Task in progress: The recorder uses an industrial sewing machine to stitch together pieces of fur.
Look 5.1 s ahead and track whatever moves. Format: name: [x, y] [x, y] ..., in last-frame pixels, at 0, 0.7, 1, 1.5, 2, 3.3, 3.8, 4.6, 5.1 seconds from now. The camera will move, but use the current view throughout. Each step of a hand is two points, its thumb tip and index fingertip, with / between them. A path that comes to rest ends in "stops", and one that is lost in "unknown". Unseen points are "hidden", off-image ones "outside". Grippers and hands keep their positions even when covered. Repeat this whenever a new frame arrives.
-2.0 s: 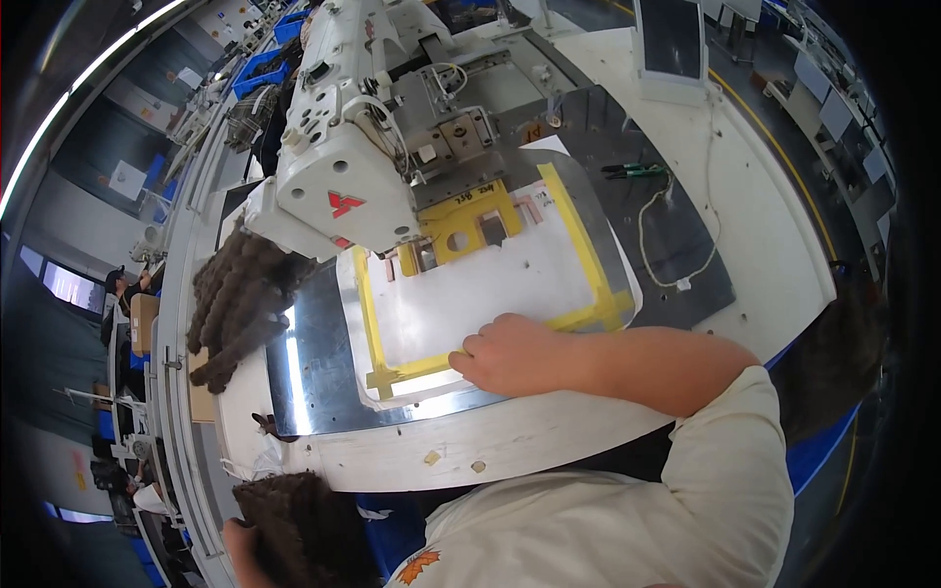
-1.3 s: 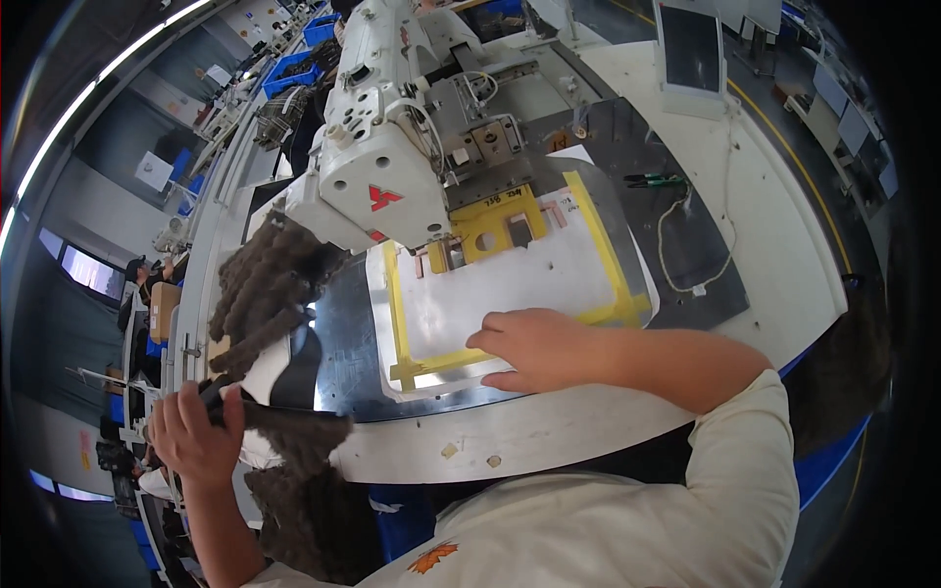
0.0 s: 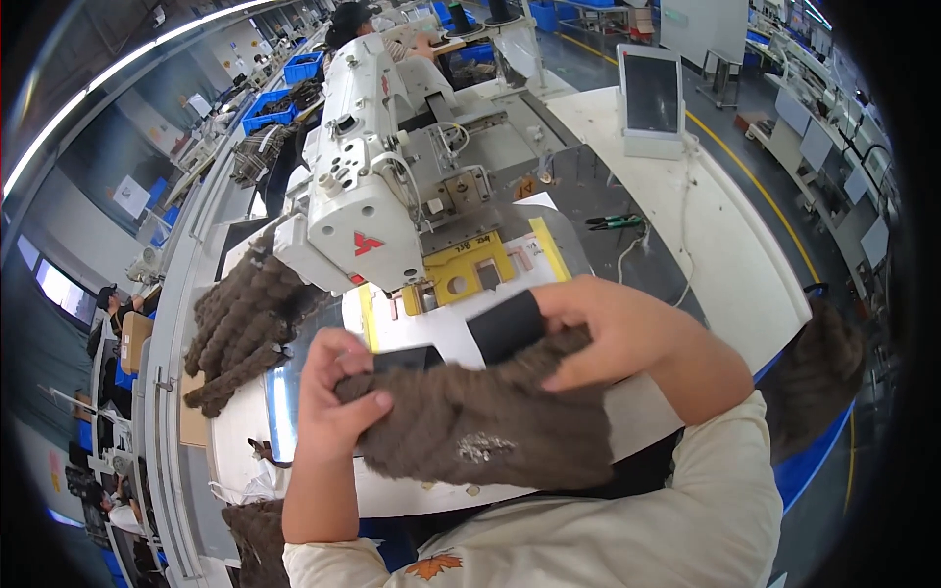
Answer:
brown fur panel with silver emblem and black tabs: [482, 426] [498, 417] [497, 418] [491, 417] [492, 420] [491, 369] [486, 359] stops
left hand: [390, 404]/[356, 354] [401, 323]/[391, 299] [387, 335]/[378, 317] [373, 321]/[351, 311] [426, 397]/[399, 392] [411, 340]/[402, 327] [410, 328]/[404, 313] [412, 340]/[407, 324] [398, 338]/[398, 318]
right hand: [541, 386]/[517, 345] [506, 287]/[514, 289] [537, 281]/[545, 280] [517, 289]/[542, 287] [536, 365]/[545, 340] [534, 303]/[540, 300] [534, 288]/[530, 274] [542, 294]/[537, 280] [528, 296]/[526, 260]

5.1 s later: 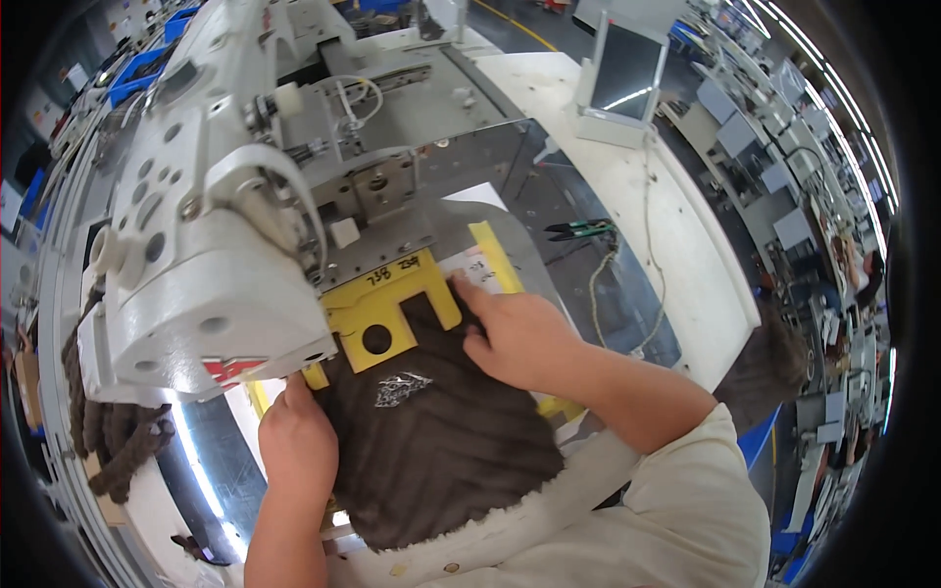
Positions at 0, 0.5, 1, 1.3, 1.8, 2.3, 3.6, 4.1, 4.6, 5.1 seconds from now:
brown fur panel with silver emblem and black tabs: [429, 432] [432, 430] [436, 427] [435, 430] [432, 428] [432, 424] [424, 417] [448, 462] stops
long brown fur strip: [132, 457] [132, 457] [132, 457] [132, 457] [132, 457] [132, 457] [127, 455] [322, 439] [443, 366] [464, 392]
left hand: [303, 401]/[295, 370] [300, 396]/[293, 370] [298, 399]/[291, 373] [303, 399]/[296, 376] [310, 394]/[301, 370] [309, 396]/[296, 368] [158, 429]/[151, 416] [403, 427]/[400, 393] [336, 413]/[331, 380] [381, 432]/[377, 393]
right hand: [476, 332]/[467, 279] [477, 336]/[468, 279] [472, 342]/[462, 295] [475, 335]/[464, 295] [488, 322]/[471, 280] [488, 321]/[469, 283] [478, 323]/[467, 278] [458, 443]/[449, 400] [615, 301]/[600, 279] [498, 393]/[494, 379]

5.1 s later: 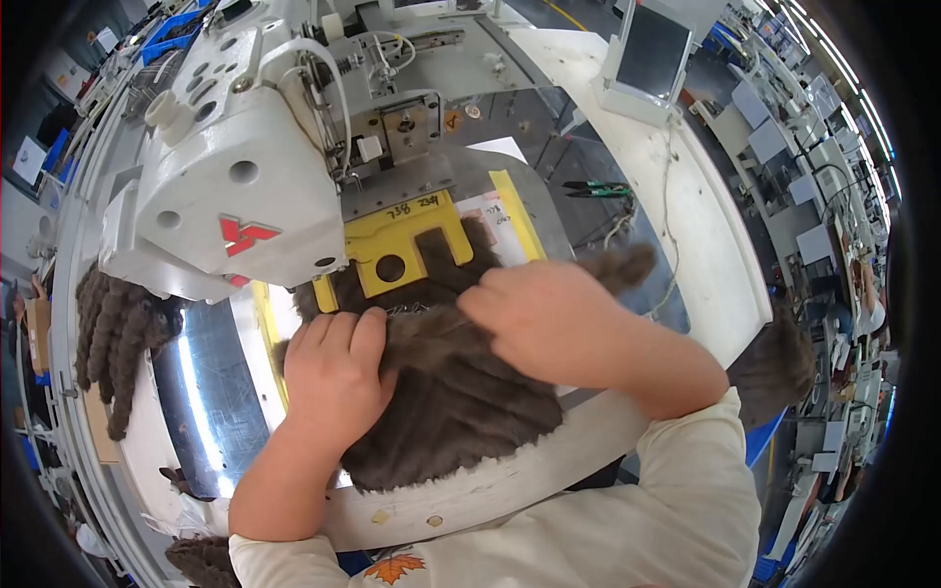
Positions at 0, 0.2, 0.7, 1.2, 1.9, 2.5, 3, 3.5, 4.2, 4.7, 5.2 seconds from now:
long brown fur strip: [463, 326] [480, 305] [476, 329] [453, 334] [476, 369] [431, 395] [417, 386] [423, 375] [436, 360] [440, 361] [420, 363]
left hand: [378, 366]/[378, 321] [371, 360]/[366, 315] [425, 379]/[390, 329] [405, 387]/[385, 351] [423, 407]/[429, 372] [416, 381]/[419, 365] [384, 318]/[367, 299] [352, 347]/[360, 306] [336, 326]/[347, 303] [336, 328]/[344, 308] [347, 331]/[353, 307]
right hand: [497, 331]/[493, 317] [563, 290]/[554, 278] [471, 362]/[466, 331] [471, 353]/[465, 334] [470, 387]/[463, 370] [417, 388]/[412, 348] [362, 282]/[365, 271] [357, 276]/[355, 241] [361, 265]/[373, 258] [369, 259]/[372, 243] [404, 301]/[378, 295]

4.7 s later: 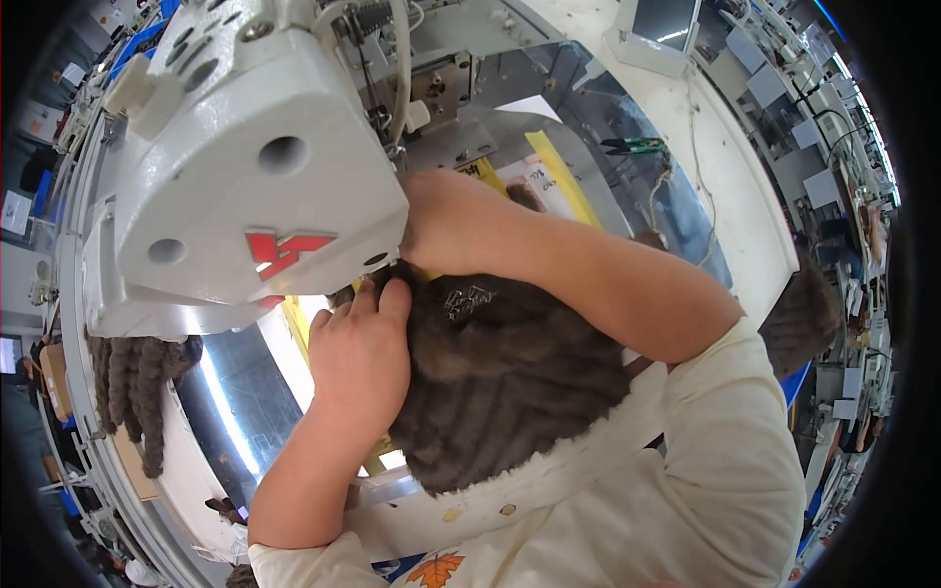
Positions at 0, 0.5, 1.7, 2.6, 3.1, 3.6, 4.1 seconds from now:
long brown fur strip: [507, 347] [501, 352] [495, 355] [502, 355] [503, 341] [498, 316] [488, 320]
left hand: [380, 325]/[386, 301] [393, 326]/[395, 299] [385, 332]/[388, 305] [412, 379]/[414, 306] [454, 390]/[404, 299] [453, 366]/[394, 276] [394, 356]/[357, 275]
right hand: [405, 243]/[404, 224] [455, 285]/[423, 281] [434, 290]/[424, 282] [443, 288]/[415, 277] [437, 270]/[406, 264] [435, 239]/[405, 245] [441, 262]/[402, 260]

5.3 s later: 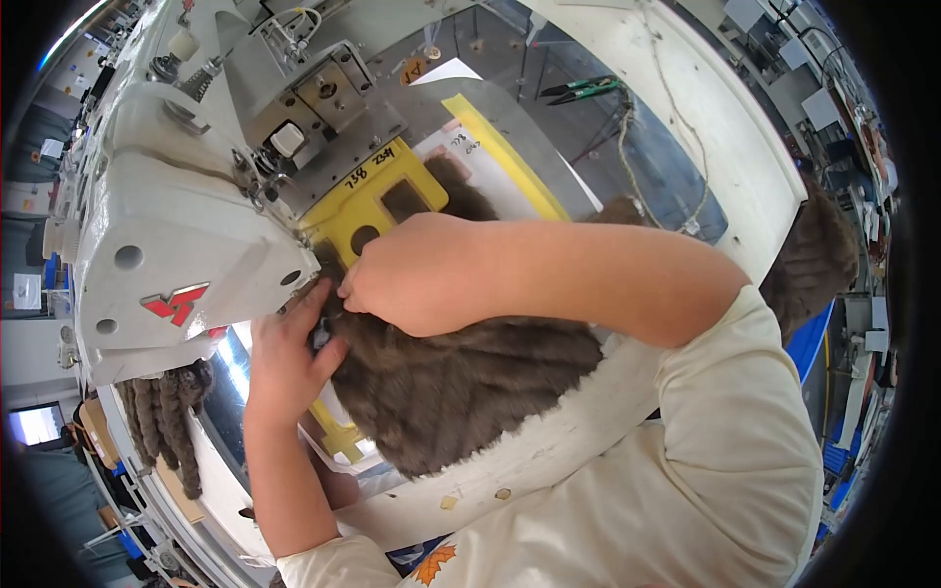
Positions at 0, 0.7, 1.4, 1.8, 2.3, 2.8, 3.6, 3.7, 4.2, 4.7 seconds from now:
long brown fur strip: [419, 344] [385, 362] [429, 330] [425, 365] [417, 352] [383, 353] [407, 379] [408, 380] [410, 391] [406, 391]
left hand: [339, 348]/[321, 283] [344, 359]/[330, 288] [390, 388]/[385, 364] [475, 403]/[442, 351] [446, 373]/[392, 361] [422, 360]/[398, 330] [375, 353]/[378, 291] [370, 353]/[375, 292] [351, 344]/[354, 288] [352, 330]/[355, 303]
right hand: [385, 301]/[375, 300] [403, 350]/[382, 311] [512, 269]/[509, 268] [487, 310]/[477, 302] [472, 347]/[477, 290] [414, 367]/[403, 321] [386, 256]/[398, 232] [380, 257]/[391, 234] [355, 260]/[373, 230] [355, 254]/[364, 231]

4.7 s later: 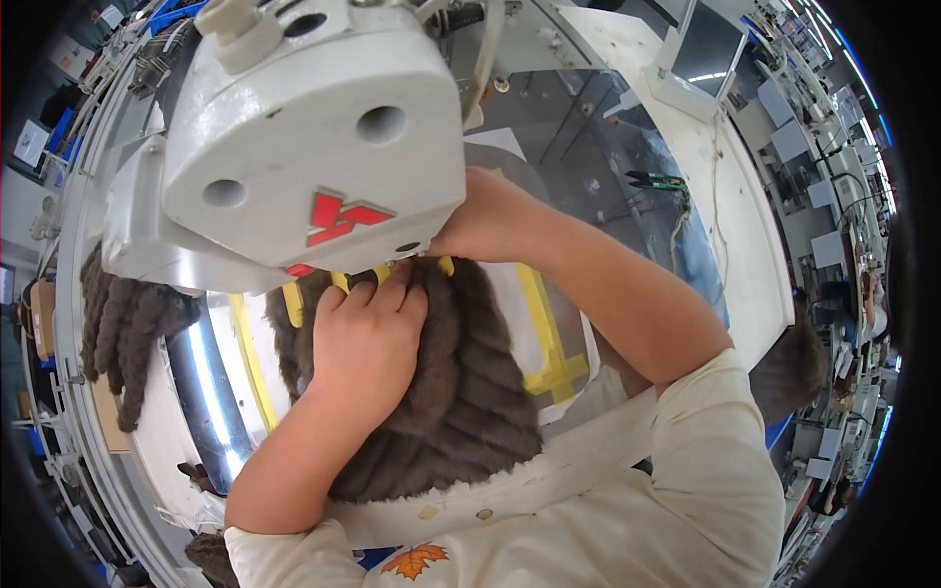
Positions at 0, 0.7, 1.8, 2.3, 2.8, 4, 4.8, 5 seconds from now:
long brown fur strip: [428, 394] [433, 393] [429, 392] [426, 391] [428, 397] [441, 393] [423, 378] [417, 378]
left hand: [397, 318]/[408, 293] [393, 309]/[407, 284] [398, 309]/[406, 287] [396, 311]/[405, 285] [395, 321]/[411, 279] [407, 349]/[424, 313] [391, 326]/[404, 292] [383, 324]/[401, 281]
right hand: [422, 246]/[434, 228] [430, 235]/[442, 217] [468, 283]/[469, 280] [466, 281]/[470, 278] [470, 273]/[463, 272] [476, 245]/[447, 248] [470, 223]/[432, 215] [490, 251]/[441, 249]

